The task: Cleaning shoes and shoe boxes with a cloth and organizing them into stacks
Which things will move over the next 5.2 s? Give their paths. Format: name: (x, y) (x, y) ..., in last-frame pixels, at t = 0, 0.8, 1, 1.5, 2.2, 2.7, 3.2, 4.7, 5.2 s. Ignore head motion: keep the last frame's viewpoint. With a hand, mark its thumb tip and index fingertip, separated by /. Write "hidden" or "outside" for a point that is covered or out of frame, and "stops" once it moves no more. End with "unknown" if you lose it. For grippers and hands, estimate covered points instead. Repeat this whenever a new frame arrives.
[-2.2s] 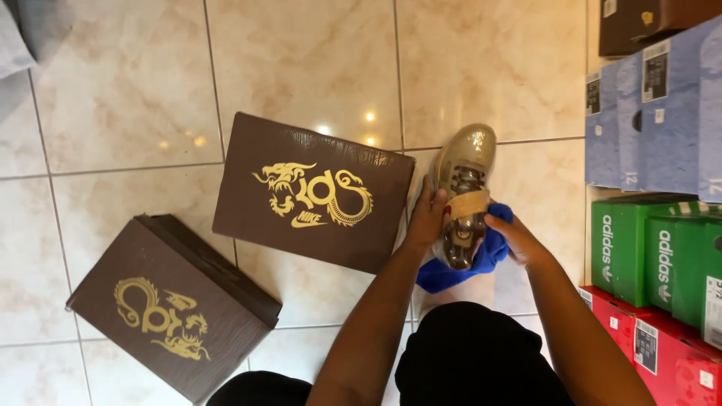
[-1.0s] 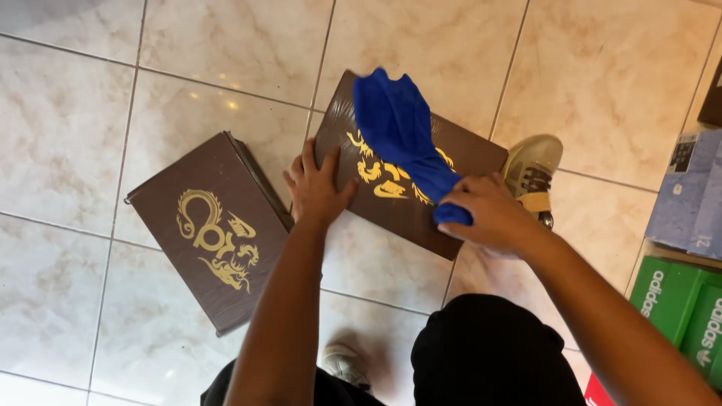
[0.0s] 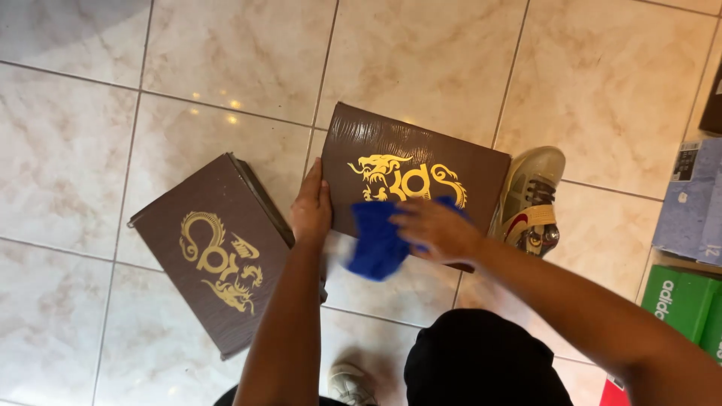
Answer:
blue cloth: (384, 235) (364, 151) (409, 222) (414, 238) (492, 147) (439, 218) (441, 243) (468, 224) (466, 228)
brown shoe box with gold dragon: (412, 186) (414, 191) (409, 189) (411, 192) (406, 186) (376, 203) stops
left hand: (324, 186)/(317, 161) (327, 186)/(314, 181) (322, 184)/(312, 177) (325, 179)/(318, 175) (331, 165)/(323, 156) (412, 206)/(399, 173) (409, 201)/(396, 170) (420, 220)/(411, 181) (419, 221)/(412, 181)
right hand: (403, 238)/(395, 227) (384, 187)/(379, 173) (438, 224)/(424, 209) (424, 247)/(414, 235) (485, 170)/(490, 156) (444, 190)/(440, 182) (432, 260)/(428, 251) (466, 220)/(462, 209) (460, 234)/(459, 221)

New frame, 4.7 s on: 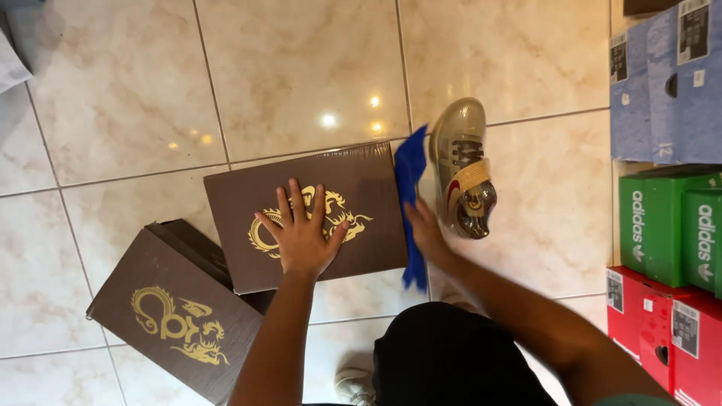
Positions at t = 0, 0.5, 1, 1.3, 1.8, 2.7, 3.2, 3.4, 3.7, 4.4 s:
blue cloth: (408, 203) (409, 206) (413, 224) (368, 205) (378, 224) (262, 162) (332, 145) (295, 216) (345, 216) (338, 182)
brown shoe box with gold dragon: (307, 218) (300, 216) (303, 226) (308, 232) (291, 235) (291, 259) (320, 249) (344, 243) (334, 251) (335, 220)
left hand: (348, 222)/(324, 186) (347, 222)/(324, 185) (322, 233)/(315, 199) (320, 224)/(287, 194) (320, 229)/(292, 198) (351, 248)/(340, 210) (290, 207)/(281, 191) (278, 222)/(281, 215) (304, 220)/(285, 202) (291, 208)/(275, 200)
right hand: (404, 199)/(399, 188) (403, 215)/(400, 202) (412, 229)/(411, 231) (364, 199)/(358, 185) (375, 241)/(371, 222) (272, 164)/(265, 159) (343, 179)/(329, 164) (313, 241)/(301, 236) (359, 225)/(345, 223) (351, 223)/(335, 216)

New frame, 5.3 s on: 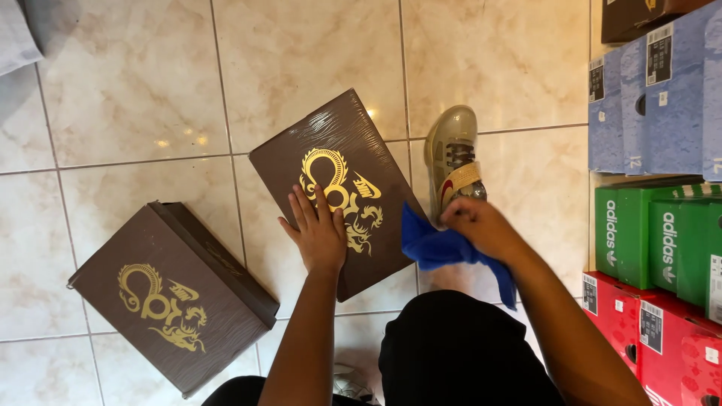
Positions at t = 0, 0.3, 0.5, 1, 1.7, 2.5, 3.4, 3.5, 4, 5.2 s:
blue cloth: (449, 248) (481, 229) (488, 236) (485, 236) (460, 289) (97, 218) (97, 185) (87, 151) (155, 101) (229, 240)
plastic-wrapped tan sneaker: (455, 169) (455, 169) (452, 168) (481, 151) (286, 175) (311, 165) (237, 165) (251, 201) (252, 204) (159, 194)
left hand: (339, 209)/(318, 187) (353, 208)/(340, 186) (468, 224)/(447, 184) (473, 172)/(439, 157) (225, 152)/(247, 129) (286, 203)/(291, 180) (215, 204)/(191, 172) (225, 201)/(198, 168) (204, 203)/(205, 167) (74, 231)/(149, 163)
right hand: (446, 222)/(448, 218) (470, 207)/(493, 196) (464, 212)/(475, 185) (485, 226)/(504, 171) (451, 275)/(395, 233) (199, 282)/(137, 281) (180, 243)/(118, 242) (184, 177)/(111, 170) (119, 58)/(53, 27) (202, 213)/(180, 166)

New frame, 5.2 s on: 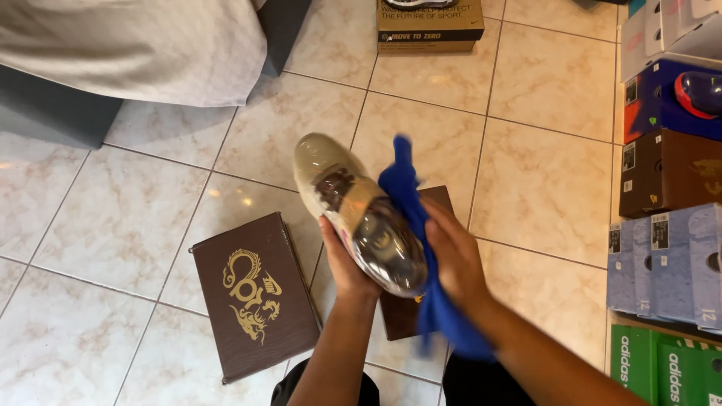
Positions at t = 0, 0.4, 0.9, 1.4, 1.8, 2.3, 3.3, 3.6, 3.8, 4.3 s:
blue cloth: (423, 248) (437, 268) (337, 217) (403, 152) (415, 203) (386, 160) (383, 154) (403, 162) (457, 205) (509, 317)
plastic-wrapped tan sneaker: (361, 214) (338, 199) (367, 195) (380, 202) (379, 224) (380, 222) (374, 220) (386, 221) (382, 215) (434, 237)
left hand: (313, 213)/(348, 197) (331, 215)/(309, 206) (363, 226)/(330, 202) (378, 235)/(340, 186) (370, 219)/(357, 201) (392, 220)/(354, 194) (389, 225)/(351, 191) (399, 234)/(367, 195) (387, 228)/(353, 196) (399, 210)/(397, 192)
right hand: (427, 225)/(412, 199) (466, 238)/(459, 191) (365, 246)/(361, 214) (413, 195)/(420, 155) (407, 212)/(411, 177) (384, 207)/(371, 180) (378, 194)/(367, 169) (412, 171)/(404, 149) (475, 176)/(467, 166) (498, 259)/(457, 229)

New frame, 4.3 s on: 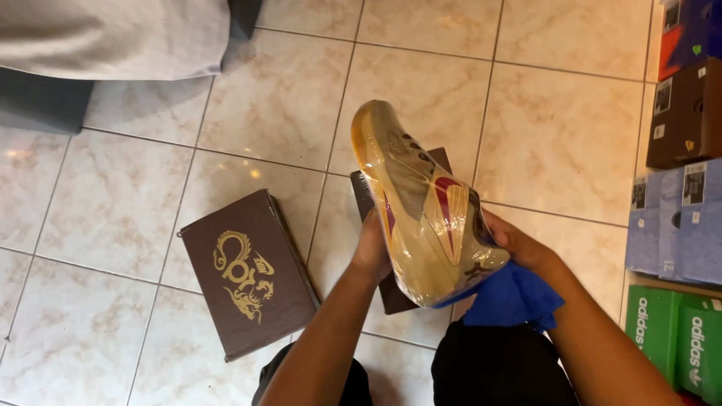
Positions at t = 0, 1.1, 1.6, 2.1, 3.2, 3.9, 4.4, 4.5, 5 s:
blue cloth: (510, 295) (485, 282) (496, 271) (497, 271) (491, 282) (548, 344) (421, 292) (399, 299) (310, 346)
plastic-wrapped tan sneaker: (423, 214) (424, 219) (426, 223) (429, 233) (424, 233) (437, 214) (394, 225) stops
brown shoe box with gold dragon: (406, 237) (406, 237) (406, 237) (415, 237) (415, 233) (425, 219) (383, 230) stops
left hand: (378, 191)/(378, 167) (405, 208)/(395, 213) (367, 202)/(365, 211) (372, 225)/(355, 235) (386, 230)/(364, 231) (385, 239)/(384, 243) (208, 239)/(185, 217) (215, 242)/(188, 215) (232, 245)/(197, 232)
right hand: (496, 234)/(454, 199) (448, 259)/(443, 214) (471, 231)/(465, 211) (460, 235)/(458, 233) (456, 248)/(455, 236) (504, 326)/(497, 332) (427, 306)/(404, 307) (381, 301)/(360, 297) (287, 308)/(315, 304)

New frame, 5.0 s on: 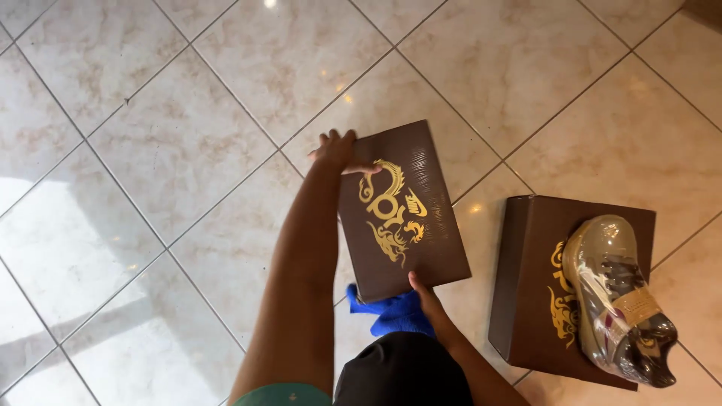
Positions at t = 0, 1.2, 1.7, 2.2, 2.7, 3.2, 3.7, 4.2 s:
blue cloth: (393, 311) outside outside outside outside outside outside outside
brown shoe box with gold dragon: (397, 211) outside outside hidden outside outside outside outside
left hand: (383, 173)/(354, 138) (337, 324)/(331, 247) outside/(501, 385) outside/(693, 287) outside outside outside outside
right hand: (401, 266)/(412, 274) outside outside outside outside outside outside outside

